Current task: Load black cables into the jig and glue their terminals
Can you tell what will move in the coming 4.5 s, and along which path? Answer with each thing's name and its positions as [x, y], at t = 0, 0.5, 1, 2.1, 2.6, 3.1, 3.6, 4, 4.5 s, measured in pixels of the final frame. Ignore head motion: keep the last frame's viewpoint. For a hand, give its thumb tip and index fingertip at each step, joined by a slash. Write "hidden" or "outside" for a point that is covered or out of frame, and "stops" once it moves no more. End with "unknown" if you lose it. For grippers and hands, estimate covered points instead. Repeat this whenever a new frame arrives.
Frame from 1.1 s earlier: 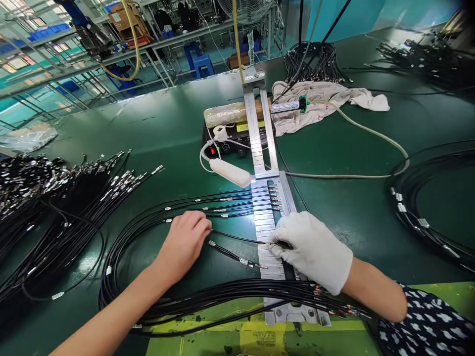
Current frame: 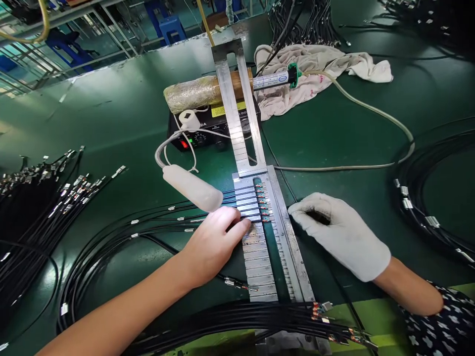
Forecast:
black cable with metal terminal: [182, 230] [182, 231] [139, 256] hidden hidden hidden hidden hidden hidden
black cable with metal terminal: [169, 246] [169, 246] [169, 246] [175, 248] [166, 237] [174, 226] [165, 229] [183, 238] [188, 234]
left hand: [242, 226]/[249, 225] [233, 233]/[248, 224] [230, 279]/[238, 268] [224, 281]/[228, 279] [188, 263]/[198, 254] [208, 244]/[214, 238] [206, 243]/[212, 245] [253, 236]/[261, 231] [253, 230]/[263, 228]
right hand: [296, 214]/[290, 219] [294, 212]/[288, 217] [299, 226]/[293, 227] [298, 226]/[292, 226] [298, 226]/[292, 227] [297, 224]/[291, 228] stops

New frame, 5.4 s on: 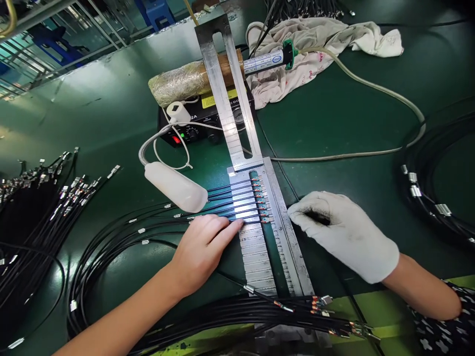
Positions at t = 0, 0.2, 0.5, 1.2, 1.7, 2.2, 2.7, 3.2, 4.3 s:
black cable with metal terminal: [177, 232] [176, 237] [179, 233] [171, 243] hidden hidden hidden hidden hidden
black cable with metal terminal: [169, 244] [169, 244] [169, 244] [171, 266] [168, 257] [170, 239] [175, 235] [165, 245] hidden
bundle of black cables: [200, 317] [200, 317] [200, 317] [200, 317] [200, 317] [200, 317] [200, 317] [200, 317] [133, 326]
left hand: [223, 235]/[237, 226] [229, 234]/[246, 224] [224, 235]/[244, 225] [233, 290]/[235, 292] [234, 274]/[241, 278] [229, 236]/[246, 235] [226, 249]/[244, 233] [236, 242]/[252, 228] [156, 312]/[167, 301]
right hand: [294, 216]/[290, 221] [294, 215]/[290, 221] [294, 215]/[290, 222] [296, 216]/[291, 221] [294, 216]/[291, 221] [294, 215]/[290, 221] [291, 219]/[290, 218] [285, 231]/[290, 235] [297, 234]/[292, 213]

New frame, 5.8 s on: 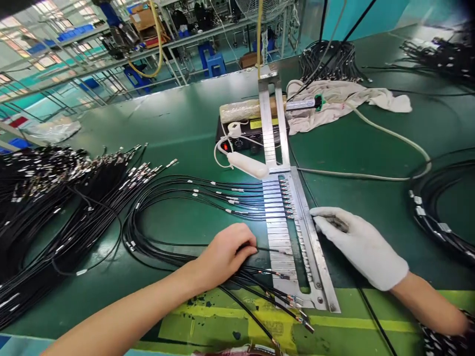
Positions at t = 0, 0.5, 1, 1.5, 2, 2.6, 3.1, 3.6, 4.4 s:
black cable with metal terminal: [182, 244] [187, 228] [188, 227] [189, 228] [188, 229] [184, 232] stops
black cable with metal terminal: hidden hidden hidden hidden hidden [189, 257] [203, 237] [211, 231] [195, 239]
left hand: [254, 245]/[253, 250] [266, 215]/[267, 218] [265, 219]/[273, 218] [260, 222]/[278, 219] [279, 225]/[291, 221] [251, 257]/[255, 263] [267, 224]/[279, 228] [264, 224]/[280, 225] [253, 253]/[262, 253]

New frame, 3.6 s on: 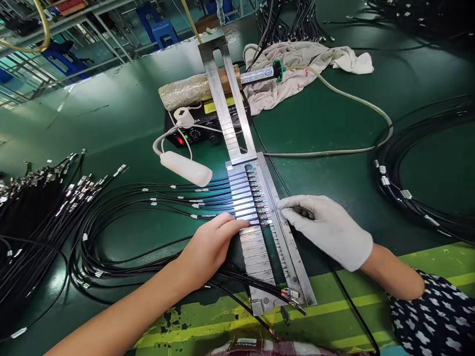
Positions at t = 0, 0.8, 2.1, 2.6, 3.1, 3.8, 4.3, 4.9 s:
black cable with metal terminal: [163, 259] [144, 273] hidden hidden hidden hidden hidden hidden
black cable with metal terminal: hidden [147, 280] [171, 266] [170, 261] [156, 280] hidden hidden hidden
black cable with metal terminal: hidden hidden hidden hidden [159, 295] [171, 272] [176, 265] hidden
left hand: [232, 230]/[250, 228] [222, 268]/[234, 263] [245, 246]/[255, 234] [227, 245]/[249, 233] [241, 284]/[245, 291] [239, 245]/[251, 242] [243, 251]/[254, 242] [243, 276]/[256, 261]
right hand: [285, 211]/[276, 210] [288, 211]/[279, 211] [285, 211]/[277, 209] [285, 212]/[277, 209] [292, 220]/[283, 219] stops

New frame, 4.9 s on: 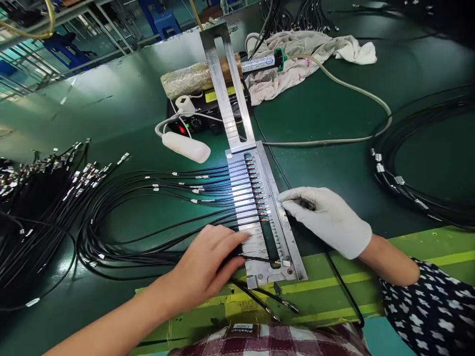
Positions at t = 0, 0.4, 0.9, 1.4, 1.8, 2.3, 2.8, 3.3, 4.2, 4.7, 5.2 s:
black cable with metal terminal: hidden hidden hidden hidden [147, 271] [167, 251] [162, 246] [166, 240] hidden hidden hidden
black cable with metal terminal: hidden hidden hidden hidden hidden [220, 267] [220, 267] [220, 267] [157, 257] [164, 249] [158, 254]
left hand: [238, 252]/[251, 239] [225, 239]/[241, 232] [225, 237]/[242, 229] [226, 240]/[245, 229] [206, 282]/[219, 283] [229, 240]/[240, 232] [212, 231]/[233, 223] [215, 230]/[236, 222] [220, 251]/[233, 249] [226, 235]/[235, 231] [221, 244]/[241, 232]
right hand: [284, 202]/[278, 201] [285, 202]/[278, 201] [284, 202]/[277, 201] [283, 200]/[277, 200] [300, 273]/[284, 255] [300, 213]/[295, 202] [288, 201]/[283, 199] stops

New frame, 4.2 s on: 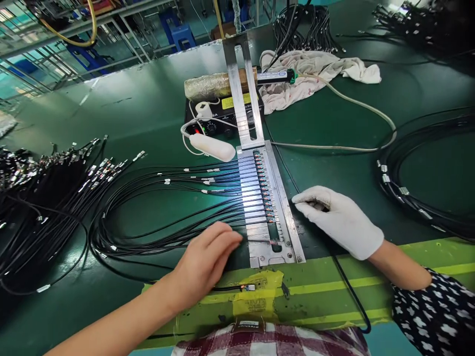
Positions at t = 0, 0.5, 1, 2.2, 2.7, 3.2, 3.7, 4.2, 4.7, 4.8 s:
black cable with metal terminal: hidden hidden hidden [190, 233] [195, 231] [196, 235] [177, 253] hidden hidden hidden
black cable with metal terminal: [141, 280] [141, 280] [141, 280] [141, 280] [141, 280] [141, 280] [141, 280] [150, 262] [178, 250] [179, 250]
left hand: [233, 247]/[246, 245] [238, 232]/[247, 229] [232, 240]/[252, 231] [249, 239]/[258, 233] [251, 244]/[260, 234] [247, 246]/[265, 235] [242, 260]/[254, 248] [214, 262]/[222, 261] [237, 246]/[257, 241] [236, 246]/[257, 241]

